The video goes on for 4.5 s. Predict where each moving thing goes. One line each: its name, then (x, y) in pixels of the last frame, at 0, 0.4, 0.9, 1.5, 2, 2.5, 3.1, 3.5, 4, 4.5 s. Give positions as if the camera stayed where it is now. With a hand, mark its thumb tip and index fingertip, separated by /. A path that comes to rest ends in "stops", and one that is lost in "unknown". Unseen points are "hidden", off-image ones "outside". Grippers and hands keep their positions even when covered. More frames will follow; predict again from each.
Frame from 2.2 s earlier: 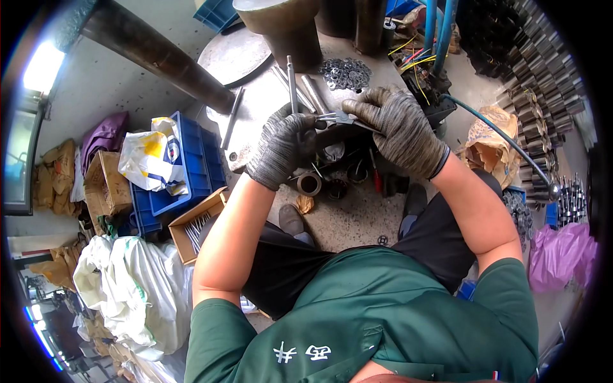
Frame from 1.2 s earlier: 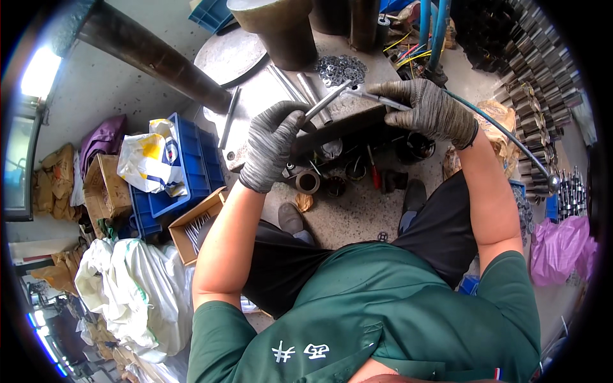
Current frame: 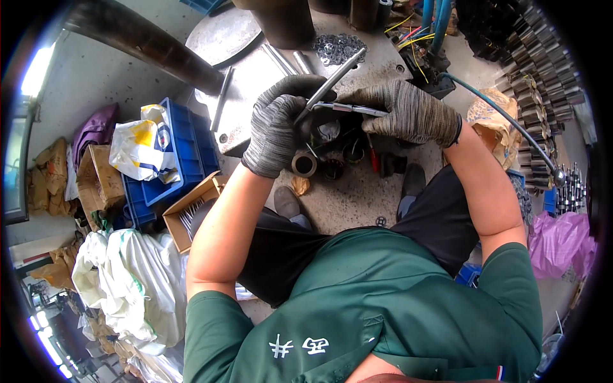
steel circlip pliers: (351, 108) (348, 110) (369, 78) (372, 64) (378, 78) (386, 83) (378, 60) (371, 64) (344, 76) (337, 84)
thin steel shaft: (329, 86) (324, 82) (298, 72) (288, 58) (286, 62) (276, 63) (317, 71) (319, 71) (266, 67) (268, 68)
left hand: (297, 105)/(322, 84) (298, 103)/(317, 82) (274, 89)/(305, 66) (284, 90)/(297, 60) (279, 82)/(299, 66) (273, 89)/(302, 66) (344, 93)/(342, 89) (342, 90)/(342, 89) (293, 71)/(297, 75) (302, 77)/(301, 77)
right hand: (364, 132)/(336, 96) (363, 132)/(335, 97) (374, 108)/(355, 81) (393, 73)/(377, 55) (394, 85)/(385, 71) (392, 86)/(389, 77) (359, 94)/(356, 79) (352, 91)/(354, 80) (375, 102)/(351, 62) (371, 105)/(342, 72)

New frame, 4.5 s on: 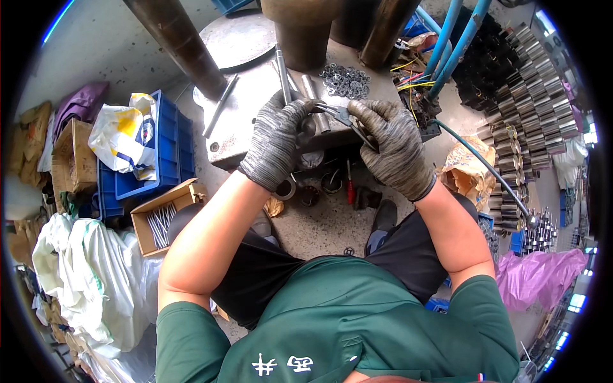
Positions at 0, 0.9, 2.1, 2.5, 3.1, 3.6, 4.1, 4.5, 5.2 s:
steel circlip pliers: (344, 117) (390, 101) (366, 144) (357, 142) (387, 132) (374, 130) (370, 114) (374, 118) (378, 98)
thin steel shaft: (285, 86) (334, 94) (334, 136) (319, 126) (231, 88) (221, 110) stops
left hand: (311, 103)/(309, 102) (312, 113)/(320, 99) (326, 130)/(334, 127) (309, 116)/(328, 118) (229, 107)/(230, 95) (289, 116)/(287, 105) (286, 137)/(283, 127) (269, 117)/(279, 109) (288, 90)/(291, 90)
right hand: (370, 142)/(353, 106) (386, 123)/(385, 93) (379, 165)/(362, 133) (374, 168)/(348, 142) (396, 140)/(397, 133) (381, 131)/(382, 123) (376, 121)/(378, 113) (380, 129)/(385, 125) (366, 112)/(372, 101)

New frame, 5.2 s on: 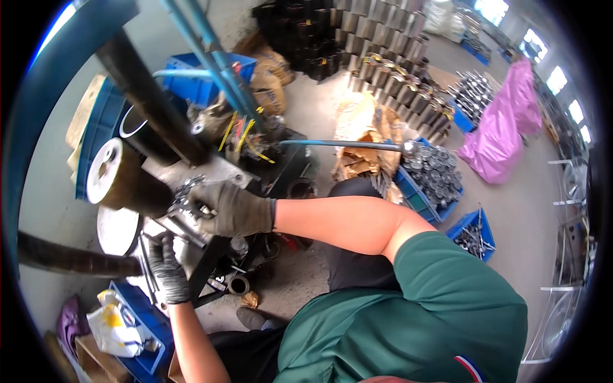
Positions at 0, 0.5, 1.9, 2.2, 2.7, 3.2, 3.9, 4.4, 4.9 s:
steel circlip pliers: (199, 206) (201, 207) (202, 211) (207, 206) (215, 231) (215, 244) (214, 245) (225, 183) (223, 192)
thin steel shaft: hidden (175, 231) (166, 229) (181, 227) (195, 233) (197, 233) (194, 233) (164, 241) (156, 240)
left hand: (165, 238)/(168, 235) (193, 237)/(195, 237) (173, 242)/(178, 234) (179, 248)/(176, 236) (182, 254)/(191, 245) (185, 258)/(190, 242) (187, 265)/(190, 239) (166, 262)/(163, 231) (164, 260)/(163, 237)
right hand: (201, 224)/(199, 211) (201, 231)/(202, 224) (223, 212)/(195, 206) (219, 213)/(201, 199) (235, 239)/(212, 228) (233, 250)/(206, 241) (230, 252)/(202, 241) (235, 199)/(228, 190) (237, 193)/(222, 186)

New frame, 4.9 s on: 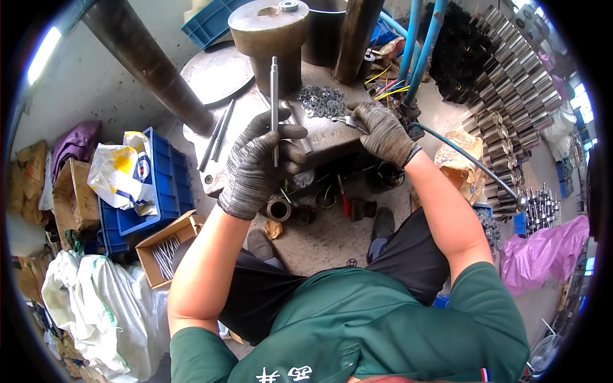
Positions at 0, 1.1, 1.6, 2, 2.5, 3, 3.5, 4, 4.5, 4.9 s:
steel circlip pliers: (351, 122) (358, 110) (374, 84) (374, 80) (367, 111) (387, 120) (383, 116) (355, 129) (346, 132) (345, 134)
thin steel shaft: (275, 110) (287, 123) (290, 117) (331, 97) (332, 96) (314, 98) (309, 92) (306, 96) stops
left hand: (279, 132)/(286, 112) (289, 141)/(295, 126) (295, 134)/(300, 123) (342, 116)/(334, 106) (330, 111)/(331, 101) (311, 110)/(309, 105) (309, 107)/(307, 105) (315, 117)/(313, 113) (315, 123)/(314, 114) (317, 121)/(316, 116)
right hand: (363, 131)/(355, 116) (354, 115)/(354, 105) (358, 101)/(361, 93) (358, 97)/(360, 91) (364, 95)/(357, 97) (397, 102)/(380, 104) (382, 116)/(371, 120) (376, 148)/(363, 117) (370, 153)/(355, 121) (369, 150)/(354, 121)

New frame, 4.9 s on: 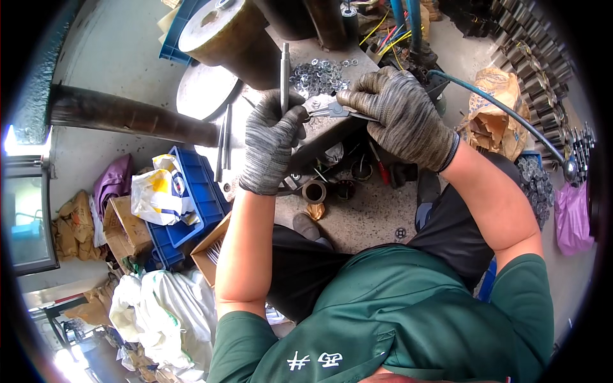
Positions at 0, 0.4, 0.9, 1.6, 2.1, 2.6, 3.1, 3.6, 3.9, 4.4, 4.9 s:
steel circlip pliers: (338, 111) (367, 67) (361, 100) (339, 138) (337, 139) (349, 118) (354, 134) (373, 198) (393, 127) (415, 72) (401, 74)
thin steel shaft: (284, 86) (295, 88) (306, 115) (308, 135) (299, 145) (227, 130) hidden hidden hidden (237, 151) (237, 151)
thin steel shaft: (255, 117) (255, 117) (255, 117) (255, 117) (255, 117) (255, 117) (255, 117) (276, 118) (292, 119) (315, 121) (298, 125)
left hand: (302, 107)/(302, 101) (284, 107)/(294, 101) (294, 137)/(293, 115) (299, 144)/(308, 130) (286, 141)/(310, 135) (238, 149)/(238, 127) (253, 129)/(252, 115) (263, 123)/(248, 108) (243, 119)/(238, 105) (323, 132)/(307, 115) (291, 129)/(290, 116)
right hand: (372, 121)/(343, 94) (374, 87)/(365, 59) (374, 120)/(358, 90) (355, 155)/(334, 127) (350, 155)/(330, 128) (357, 141)/(343, 128) (370, 153)/(361, 137) (393, 202)/(382, 189) (403, 143)/(403, 138) (403, 72)/(396, 70) (395, 77)/(387, 75)

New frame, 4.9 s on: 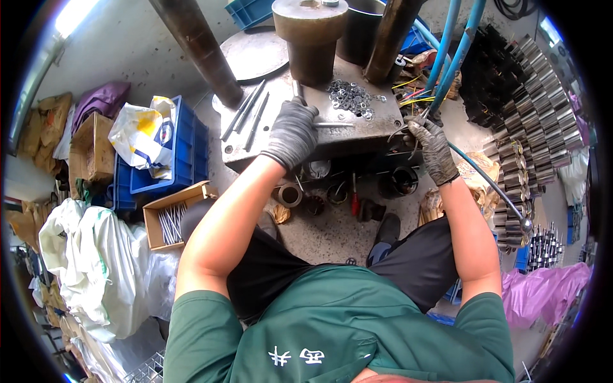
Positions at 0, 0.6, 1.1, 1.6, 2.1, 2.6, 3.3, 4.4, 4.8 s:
steel circlip pliers: (417, 124) (428, 124) (395, 119) (362, 141) (355, 142) (353, 141) (382, 138) (372, 156) (365, 161)
thin steel shaft: (324, 124) (339, 140) (333, 133) (301, 119) (299, 125) (296, 126) (327, 131) (334, 146) (337, 148)
left hand: (311, 126)/(315, 116) (334, 142)/(333, 126) (324, 136)/(323, 128) (320, 127)/(318, 124) (326, 132)/(325, 133) (325, 131)/(323, 131) (329, 138)/(332, 126) (332, 145)/(346, 139) (330, 147)/(345, 139)
right hand: (411, 125)/(405, 121) (437, 117)/(420, 115) (393, 147)/(386, 128) (381, 162)/(366, 128) (381, 159)/(358, 131) (378, 158)/(357, 130) (388, 160)/(379, 130) (381, 178)/(367, 150) (375, 181)/(361, 154)

